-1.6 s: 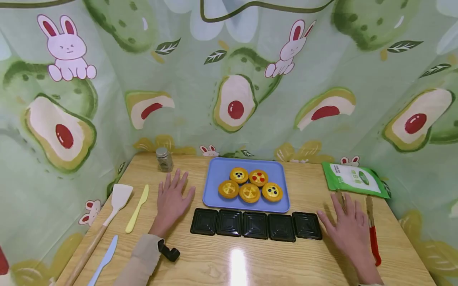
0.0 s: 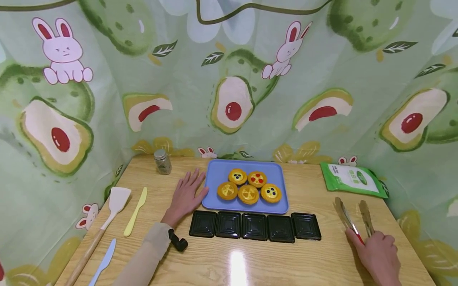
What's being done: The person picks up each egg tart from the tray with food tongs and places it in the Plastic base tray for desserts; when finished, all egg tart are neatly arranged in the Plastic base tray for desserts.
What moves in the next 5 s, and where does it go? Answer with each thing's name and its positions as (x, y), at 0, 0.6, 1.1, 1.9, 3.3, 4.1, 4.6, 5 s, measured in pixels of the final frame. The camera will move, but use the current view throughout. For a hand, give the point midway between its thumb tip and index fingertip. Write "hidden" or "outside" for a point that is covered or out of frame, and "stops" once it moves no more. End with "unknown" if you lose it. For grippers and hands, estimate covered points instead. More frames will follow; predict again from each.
metal food tongs with red handles: (361, 230) (350, 224) (323, 216) (293, 209) (290, 207) (295, 207) (284, 204) (274, 201)
egg tart with three blueberries: (270, 192) (270, 192) (270, 192) (270, 192) (271, 193) (274, 190) (261, 189) (250, 188)
right hand: (358, 235) (348, 223) (320, 216) (295, 208) (290, 208) (296, 209) (284, 207) (276, 206)

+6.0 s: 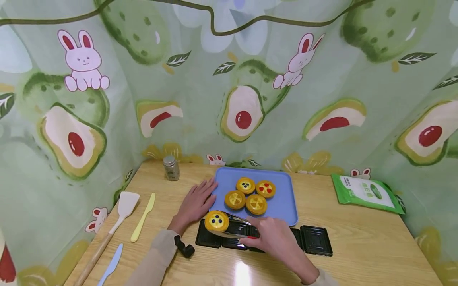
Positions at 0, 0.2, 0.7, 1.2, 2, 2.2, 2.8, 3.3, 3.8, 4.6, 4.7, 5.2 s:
metal food tongs with red handles: (245, 230) (239, 235) (239, 236) (238, 237) (246, 224) (253, 221) (280, 206) (288, 205) (284, 210) (282, 214) stops
egg tart with three blueberries: (217, 222) (212, 226) (211, 229) stops
right hand: (244, 229) (240, 233) (238, 236) (237, 235) (245, 223) (251, 220) (277, 207) (286, 209) (282, 214) (281, 219) stops

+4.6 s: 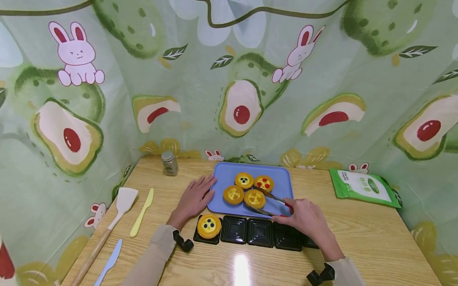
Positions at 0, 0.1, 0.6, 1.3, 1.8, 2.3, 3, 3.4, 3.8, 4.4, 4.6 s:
metal food tongs with red handles: (280, 209) (280, 209) (279, 210) (279, 210) (279, 209) (281, 209) (281, 207) (275, 212) (268, 220) (262, 227) (262, 226)
egg tart with yellow fruit pieces: (255, 199) (255, 199) (254, 199) (254, 199) (255, 199) (256, 198) (256, 196) (247, 203) (240, 215) (235, 226) (234, 225)
right hand: (279, 214) (280, 214) (280, 215) (281, 214) (282, 214) (283, 214) (283, 213) (276, 217) (268, 223) (267, 232) (266, 231)

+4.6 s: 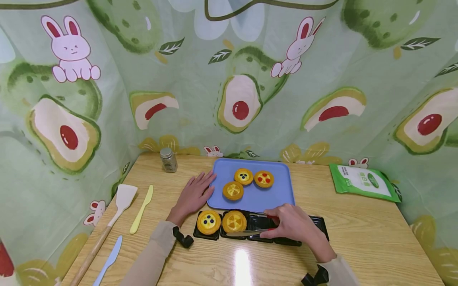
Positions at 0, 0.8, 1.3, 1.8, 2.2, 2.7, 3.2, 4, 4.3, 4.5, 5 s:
metal food tongs with red handles: (262, 222) (272, 211) (281, 198) (289, 193) (290, 195) (285, 197) (284, 196) (284, 194) (286, 194) (287, 196) (290, 202)
right hand: (266, 227) (270, 211) (281, 200) (288, 197) (288, 200) (286, 200) (285, 200) (286, 200) (287, 199) (288, 201) (292, 209)

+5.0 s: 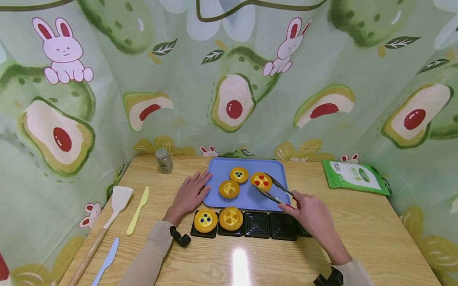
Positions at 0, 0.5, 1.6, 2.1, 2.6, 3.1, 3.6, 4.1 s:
metal food tongs with red handles: (285, 198) (290, 215) (286, 238) (285, 236) (285, 224) (274, 212) (261, 202) (255, 197)
egg tart with red berries: (261, 182) (263, 196) (259, 221) stops
right hand: (287, 205) (289, 220) (286, 240) (285, 238) (284, 227) (276, 218) (265, 208) (259, 203)

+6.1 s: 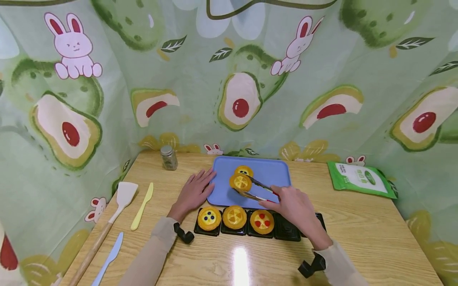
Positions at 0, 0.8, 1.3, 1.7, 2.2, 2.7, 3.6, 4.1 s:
metal food tongs with red handles: (266, 195) (284, 203) (304, 217) (316, 229) (320, 245) (318, 245) (315, 226) (294, 200)
egg tart with yellow fruit pieces: (240, 183) (257, 187) (276, 197) (288, 207) (291, 224) stops
right hand: (269, 202) (287, 210) (305, 224) (317, 236) (321, 252) (319, 252) (315, 232) (296, 207)

